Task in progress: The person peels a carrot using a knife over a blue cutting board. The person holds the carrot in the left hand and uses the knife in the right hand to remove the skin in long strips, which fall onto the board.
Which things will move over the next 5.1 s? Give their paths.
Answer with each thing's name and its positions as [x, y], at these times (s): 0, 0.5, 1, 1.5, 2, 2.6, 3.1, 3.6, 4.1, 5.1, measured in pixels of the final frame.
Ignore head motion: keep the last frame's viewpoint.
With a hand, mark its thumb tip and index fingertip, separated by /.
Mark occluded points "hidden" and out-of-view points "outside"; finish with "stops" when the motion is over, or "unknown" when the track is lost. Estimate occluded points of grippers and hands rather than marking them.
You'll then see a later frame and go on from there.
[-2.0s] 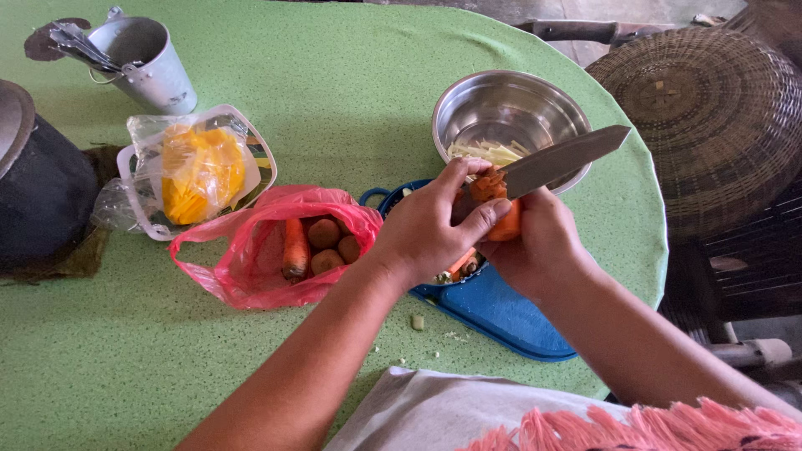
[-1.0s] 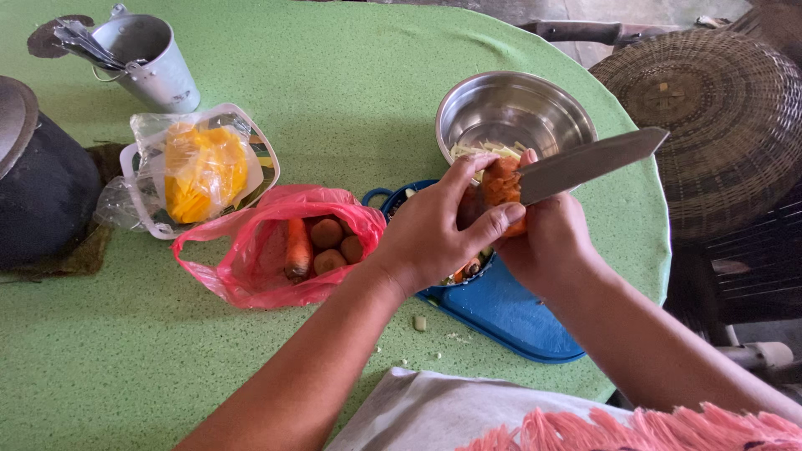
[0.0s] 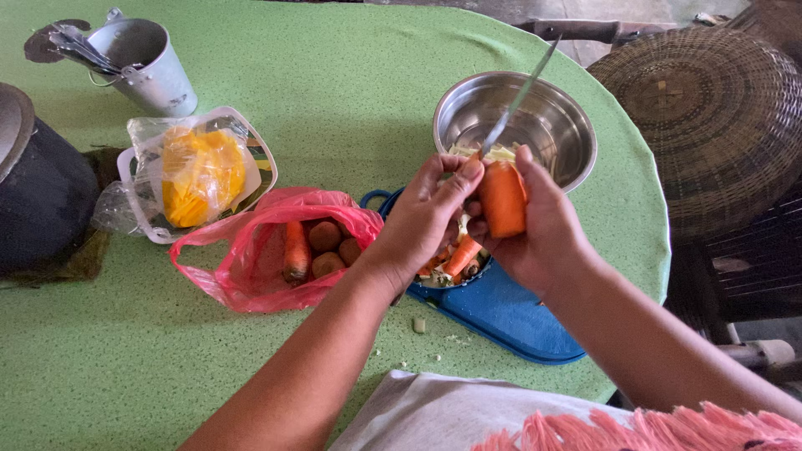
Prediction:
large kitchen knife: [504, 121] [559, 196] [563, 201] [559, 192] [558, 189] [546, 156] [547, 159] [546, 145] [554, 149] [552, 205]
thick carrot piece: [503, 200] [515, 180] [520, 177] [516, 175] [510, 177] [500, 207] [502, 206] [503, 208] [510, 204] [520, 175]
left hand: [472, 163]/[477, 175] [521, 238]/[504, 171] [528, 242]/[514, 181] [523, 231]/[509, 166] [514, 231]/[498, 157] [503, 202]/[489, 156] [505, 205]/[486, 154] [503, 192]/[485, 154] [510, 192]/[500, 155] [523, 239]/[510, 173]
right hand: [524, 138]/[479, 157] [539, 141]/[494, 158] [549, 143]/[506, 157] [538, 140]/[496, 151] [535, 142]/[494, 156] [516, 152]/[474, 154] [514, 155]/[479, 154] [521, 150]/[484, 152] [526, 146]/[489, 149] [543, 137]/[504, 147]

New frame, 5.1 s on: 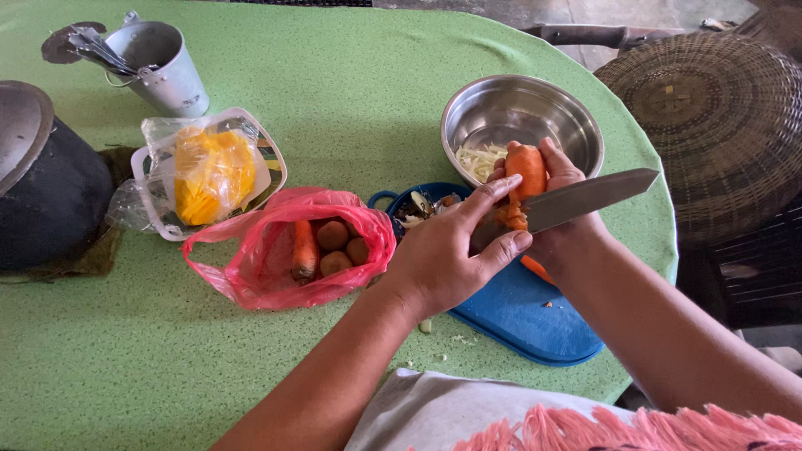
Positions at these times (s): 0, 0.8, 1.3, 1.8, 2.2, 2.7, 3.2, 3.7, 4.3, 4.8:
large kitchen knife: [559, 207] [568, 185] [527, 178] [557, 189] [557, 174] [564, 187] [567, 186] [551, 169] [566, 187] [559, 175]
thick carrot piece: [525, 177] [538, 168] [542, 177] [530, 171] [524, 168] [524, 175] [518, 177] [505, 200] [508, 182] [504, 190]
left hand: [529, 240]/[516, 174] [542, 224]/[524, 175] [519, 193]/[521, 190] [536, 225]/[511, 172] [529, 212]/[514, 170] [531, 223]/[512, 174] [529, 227]/[502, 146] [507, 212]/[479, 142] [524, 222]/[496, 148] [522, 212]/[497, 149]
right hand: [549, 139]/[510, 148] [570, 139]/[531, 150] [578, 150]/[543, 153] [560, 138]/[515, 134] [553, 143]/[509, 144] [551, 144]/[504, 145] [544, 146]/[498, 147] [530, 159]/[481, 159] [535, 150]/[494, 154] [532, 149]/[485, 150]

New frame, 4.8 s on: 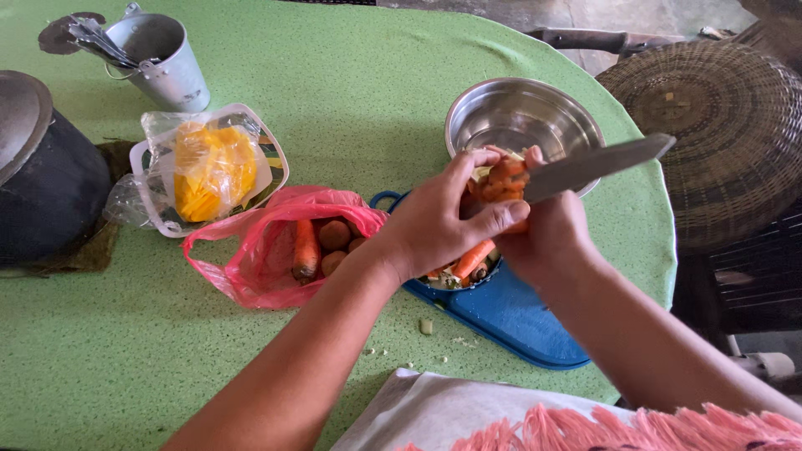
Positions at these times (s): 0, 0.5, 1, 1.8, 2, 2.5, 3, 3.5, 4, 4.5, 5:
large kitchen knife: [564, 175] [573, 172] [560, 156] [561, 217] [564, 213] [561, 199] [565, 195] [570, 192] [567, 190] [564, 185] [567, 172]
thick carrot piece: [508, 190] [516, 188] [510, 207] [520, 195] [524, 193] [523, 185] [523, 179] [526, 173] [520, 177] [512, 181] [512, 182]
left hand: [527, 212]/[502, 149] [531, 210]/[507, 154] [527, 195]/[499, 170] [533, 247]/[512, 186] [532, 247]/[515, 191] [535, 230]/[515, 195] [533, 232]/[509, 164] [536, 232]/[512, 177] [533, 228]/[503, 154] [524, 219]/[488, 151] [533, 210]/[506, 151]
right hand: [537, 149]/[490, 150] [548, 148]/[503, 153] [527, 164]/[496, 156] [541, 164]/[507, 172] [545, 165]/[511, 173] [547, 161]/[512, 169] [548, 145]/[506, 154] [550, 145]/[514, 150] [547, 142]/[505, 146] [542, 153]/[498, 159] [542, 145]/[499, 156]

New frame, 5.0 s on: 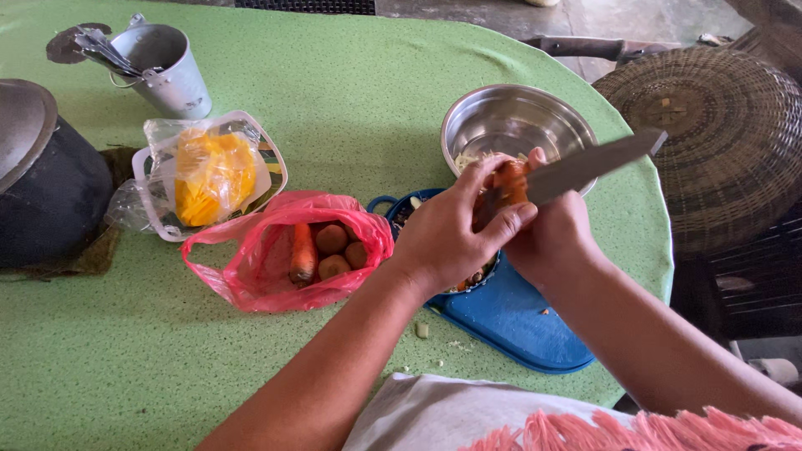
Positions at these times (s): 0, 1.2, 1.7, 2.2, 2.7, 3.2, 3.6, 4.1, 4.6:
large kitchen knife: [564, 175] [568, 204] [569, 200] [558, 189] [566, 198] [572, 180] [569, 178] [559, 185] [551, 161]
thick carrot piece: [510, 185] [520, 176] [520, 175] [507, 183] [510, 182] [515, 179] [508, 180] [500, 183] [499, 216]
left hand: [530, 213]/[504, 155] [527, 239]/[488, 160] [528, 237]/[495, 158] [517, 226]/[486, 151] [524, 234]/[489, 155] [537, 215]/[501, 158] [533, 214]/[495, 151] [518, 219]/[488, 149] [511, 203]/[487, 166]
right hand: [540, 149]/[497, 160] [545, 139]/[494, 152] [544, 141]/[489, 152] [534, 156]/[492, 161] [538, 160]/[497, 162] [543, 152]/[503, 154] [531, 145]/[495, 154] [526, 153]/[484, 162] [503, 171]/[475, 167]

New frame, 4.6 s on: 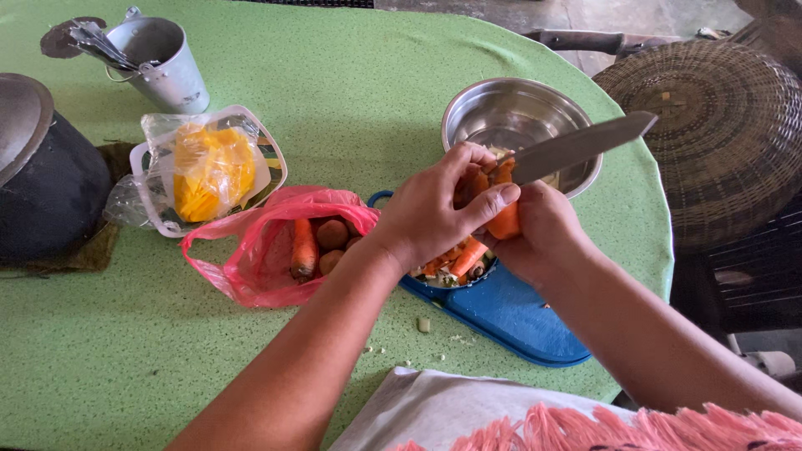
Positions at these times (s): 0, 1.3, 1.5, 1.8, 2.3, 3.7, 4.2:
large kitchen knife: [554, 154] [490, 148] [505, 170] [536, 182] [577, 198] [520, 217] [533, 212]
thick carrot piece: [501, 210] [499, 208] [512, 223] [525, 226] [528, 226] [534, 249] [555, 246]
left hand: [513, 197]/[489, 159] [464, 168]/[464, 191] [482, 198]/[457, 204] [513, 208]/[487, 182] [538, 226]/[518, 185] [468, 190]/[451, 199] [477, 196]/[461, 203]
right hand: [505, 164]/[477, 161] [529, 164]/[486, 174] [540, 164]/[497, 185] [589, 166]/[500, 186] [556, 183]/[534, 183] [538, 205]/[514, 233] [558, 199]/[534, 223]

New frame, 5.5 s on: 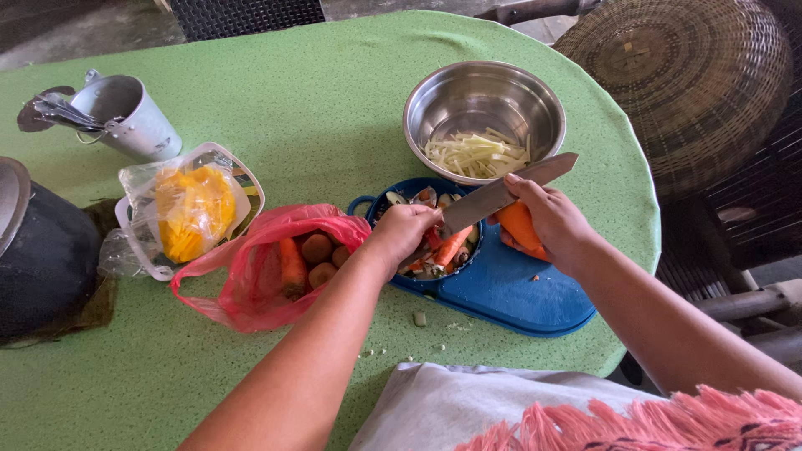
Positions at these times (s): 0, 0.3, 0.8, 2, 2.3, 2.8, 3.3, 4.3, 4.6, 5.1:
large kitchen knife: [491, 198] [487, 198] [479, 193] [473, 197] [475, 189] [452, 190] [440, 194] [468, 225] [496, 235] [492, 228]
thick carrot piece: [520, 227] [518, 227] [518, 235] [564, 235] [543, 233] [504, 255] [523, 270] [564, 302] [550, 293] [507, 273]
slender carrot piece: [452, 244] [452, 244] [452, 244] [452, 244] [452, 244] [452, 244] [455, 247] [612, 218] [602, 259] [566, 254]
left hand: [439, 212]/[447, 224] [434, 216]/[437, 222] [421, 198]/[414, 205] [413, 222]/[425, 214] [436, 211]/[430, 222] [422, 200]/[432, 222] [436, 238]/[426, 236] [466, 252]/[459, 261] [492, 260]/[484, 271] [492, 249]/[488, 262]
right hand: [512, 176]/[490, 200] [510, 178]/[492, 202] [479, 195]/[481, 216] [547, 205]/[524, 208] [532, 254]/[524, 203] [492, 265]/[486, 230] [475, 257]/[457, 237] [619, 216]/[606, 218] [610, 255]/[603, 260] [572, 249]/[567, 249]

